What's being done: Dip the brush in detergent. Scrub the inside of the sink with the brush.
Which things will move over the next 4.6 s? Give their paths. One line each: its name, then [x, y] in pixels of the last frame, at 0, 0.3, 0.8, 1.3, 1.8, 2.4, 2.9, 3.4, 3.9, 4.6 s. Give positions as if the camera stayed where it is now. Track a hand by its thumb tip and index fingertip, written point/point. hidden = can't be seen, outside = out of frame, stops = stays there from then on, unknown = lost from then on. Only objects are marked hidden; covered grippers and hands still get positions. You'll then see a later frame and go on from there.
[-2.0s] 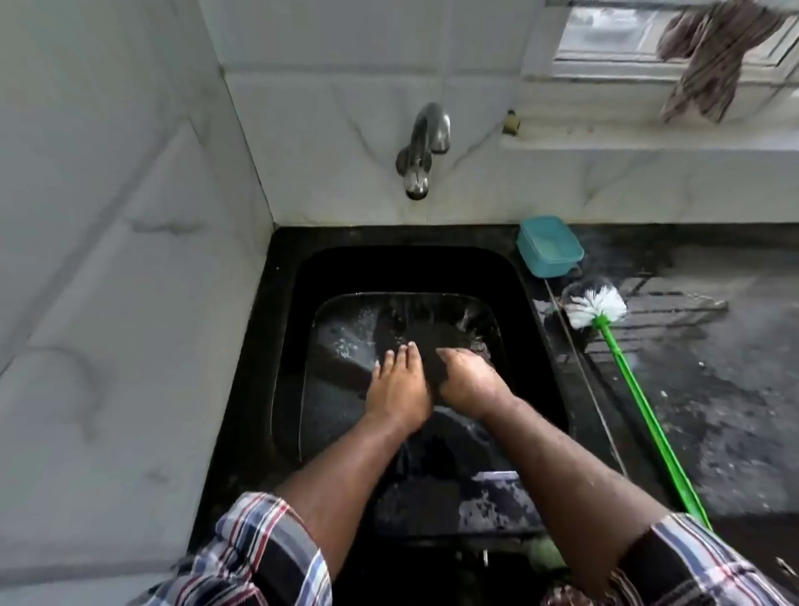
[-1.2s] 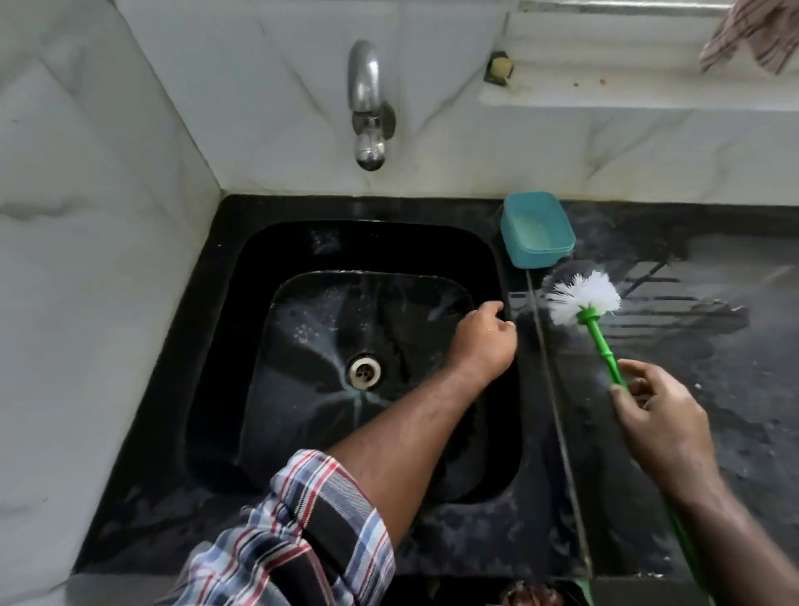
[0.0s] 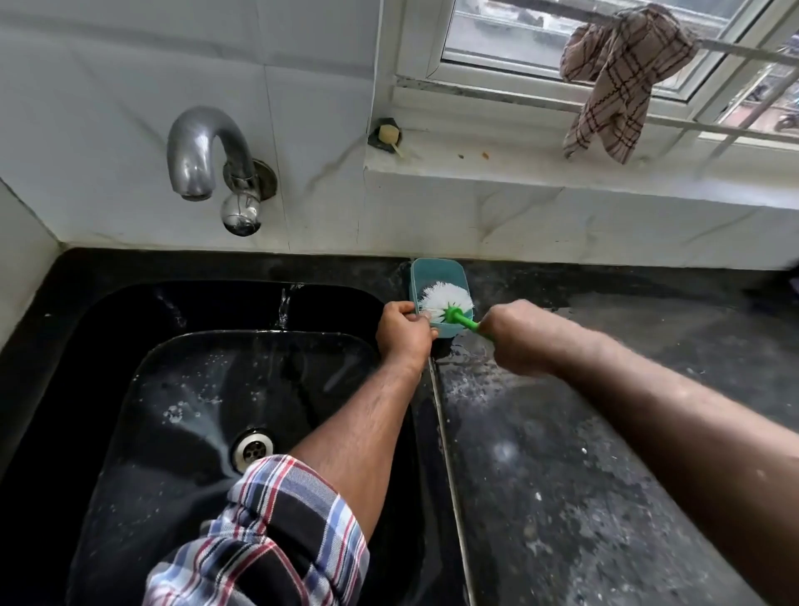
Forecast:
green-handled brush with white bristles: [512, 340] [538, 319] [518, 341] [516, 392] [322, 470] [248, 401] [279, 394] [276, 381] [262, 383] [147, 421]
left hand: [425, 315]/[415, 307] [430, 318]/[420, 311] [435, 321]/[427, 312] [427, 328]/[429, 333] [71, 383]/[81, 344] [41, 414]/[41, 358] [39, 415]/[35, 356] [32, 419]/[35, 359] [31, 418]/[35, 355] [24, 418]/[33, 358]
right hand: [500, 336]/[483, 334] [484, 322]/[479, 320] [517, 340]/[490, 326] [497, 371]/[484, 338] [318, 459]/[314, 428] [274, 391]/[266, 377] [299, 381]/[289, 375] [288, 368]/[284, 367] [275, 374]/[270, 365] [151, 407]/[161, 386]

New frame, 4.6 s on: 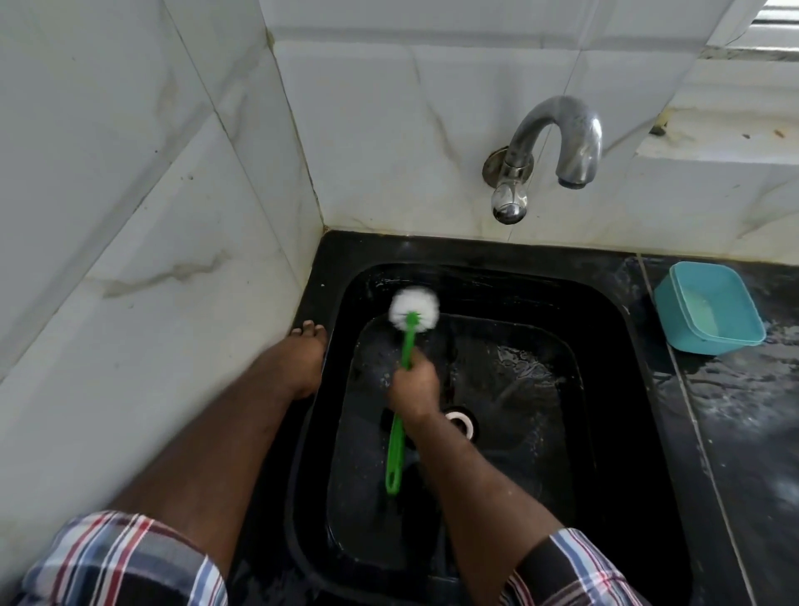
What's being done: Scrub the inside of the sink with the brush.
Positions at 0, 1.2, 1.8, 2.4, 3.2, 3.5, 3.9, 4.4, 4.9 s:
green-handled brush with white bristles: [403, 385] [402, 396] [489, 461] [442, 541] [403, 400] [412, 555] [414, 479] [402, 421] [423, 514]
right hand: [397, 373]/[396, 356] [386, 381]/[378, 348] [472, 458]/[458, 437] [451, 537]/[427, 547] [402, 392]/[381, 374] [434, 570]/[396, 509] [410, 472]/[385, 429] [401, 412]/[385, 409] [416, 509]/[384, 488]

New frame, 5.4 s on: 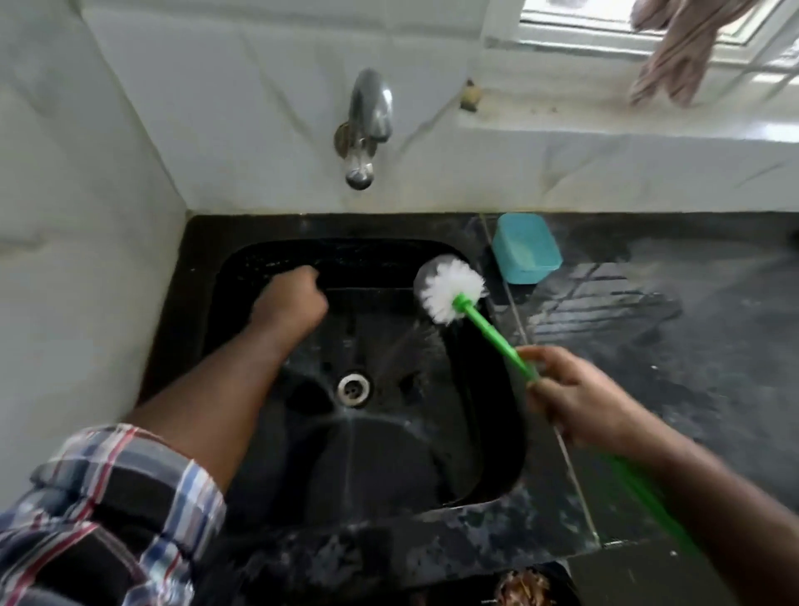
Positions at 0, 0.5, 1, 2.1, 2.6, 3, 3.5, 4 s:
green-handled brush with white bristles: [534, 377] [626, 284] [603, 293] [621, 297] [556, 324] [347, 373] [424, 429] [436, 447]
left hand: [312, 296]/[315, 282] [534, 253]/[513, 260] [528, 275]/[517, 266] [531, 271]/[517, 260] [515, 301]/[516, 330] [370, 379]/[364, 383] [437, 436]/[431, 441] [455, 451]/[441, 462]
right hand: [534, 384]/[511, 353] [623, 283]/[602, 251] [617, 309]/[592, 270] [610, 289]/[589, 273] [558, 329]/[537, 304] [392, 356]/[393, 342] [493, 400]/[487, 382] [492, 397]/[483, 382]

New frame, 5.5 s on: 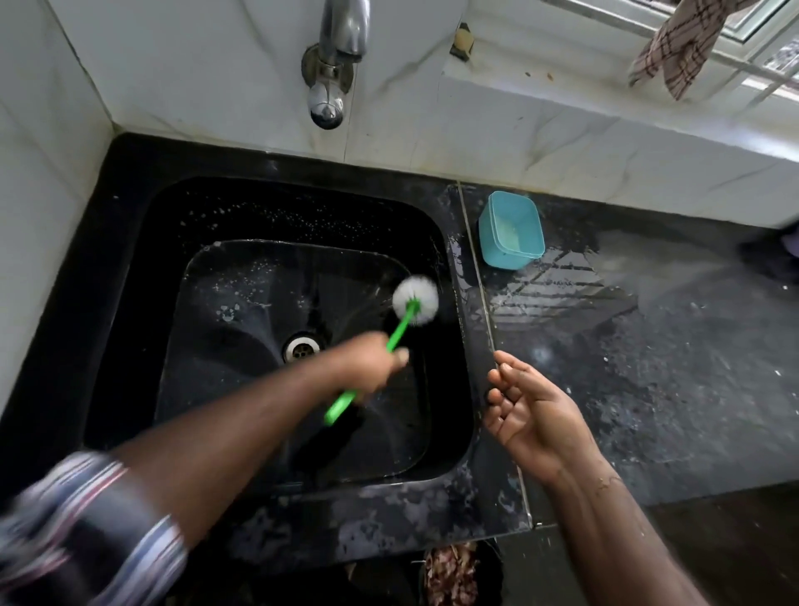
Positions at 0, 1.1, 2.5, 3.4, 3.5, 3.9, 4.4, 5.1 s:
green-handled brush with white bristles: [385, 352] [342, 450] [339, 427] [342, 412] [338, 445] [352, 377] [347, 404] [324, 277]
left hand: [407, 352]/[391, 365] [352, 482]/[362, 480] [352, 427]/[339, 424] [362, 419]/[342, 409] [349, 456]/[323, 442] [363, 385]/[345, 377] [369, 402]/[335, 425] [88, 345]/[83, 283]
right hand: [496, 371]/[489, 353] [509, 395]/[502, 377] [517, 410]/[509, 389] [513, 421]/[505, 400] [512, 424]/[503, 403] [524, 422]/[514, 401] [410, 405]/[393, 412] [317, 265]/[316, 259]

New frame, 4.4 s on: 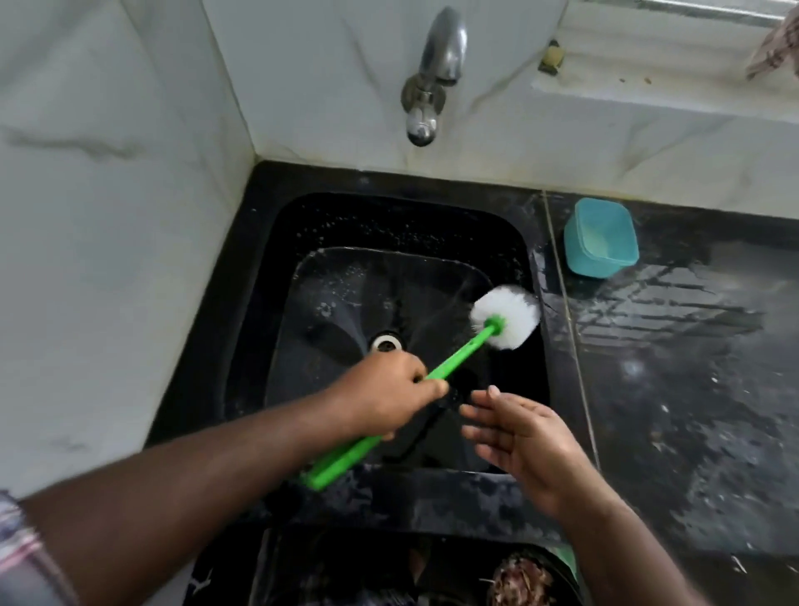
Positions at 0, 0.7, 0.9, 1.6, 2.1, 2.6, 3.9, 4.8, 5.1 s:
green-handled brush with white bristles: [427, 382] [409, 277] [327, 304] [350, 340] [344, 411] [338, 339] [525, 416] [461, 320] [428, 357]
left hand: [447, 382]/[415, 400] [230, 321]/[229, 273] [231, 325]/[236, 273] [231, 314]/[237, 271] [217, 308]/[235, 272] [217, 313]/[235, 274] stops
right hand: [485, 392]/[468, 398] [404, 266]/[404, 260] [322, 282]/[323, 263] [342, 333]/[323, 309] [343, 408]/[305, 384] [323, 324]/[313, 319] [536, 408]/[515, 425] [461, 336]/[458, 325] [440, 380]/[430, 349]

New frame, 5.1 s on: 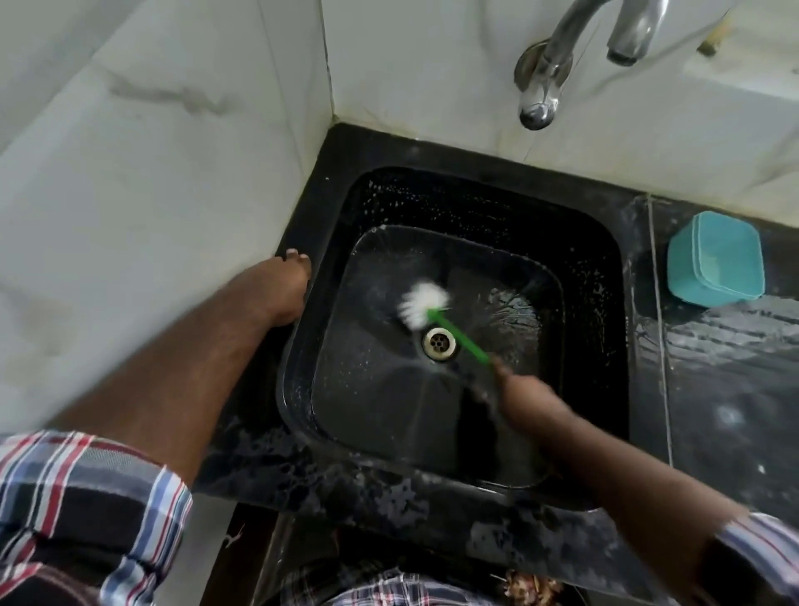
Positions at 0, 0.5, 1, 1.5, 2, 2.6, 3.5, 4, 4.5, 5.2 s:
green-handled brush with white bristles: [493, 365] [525, 338] [438, 316] [431, 303] [435, 374] [456, 290] [573, 363] [589, 350] [577, 352] [544, 423]
left hand: [283, 292]/[301, 251] [283, 291]/[300, 251] [284, 293]/[299, 253] [286, 288]/[301, 249] [287, 296]/[298, 254] [284, 293]/[298, 252] [297, 286]/[302, 272] [301, 291]/[299, 272] [300, 295]/[302, 266] [294, 297]/[296, 258]
right hand: [505, 392]/[495, 355] [526, 361]/[536, 332] [439, 342]/[446, 311] [427, 329]/[433, 299] [452, 403]/[439, 357] [469, 311]/[455, 276] [581, 374]/[580, 348] [598, 374]/[591, 363] [588, 403]/[590, 380] [559, 450]/[535, 419]

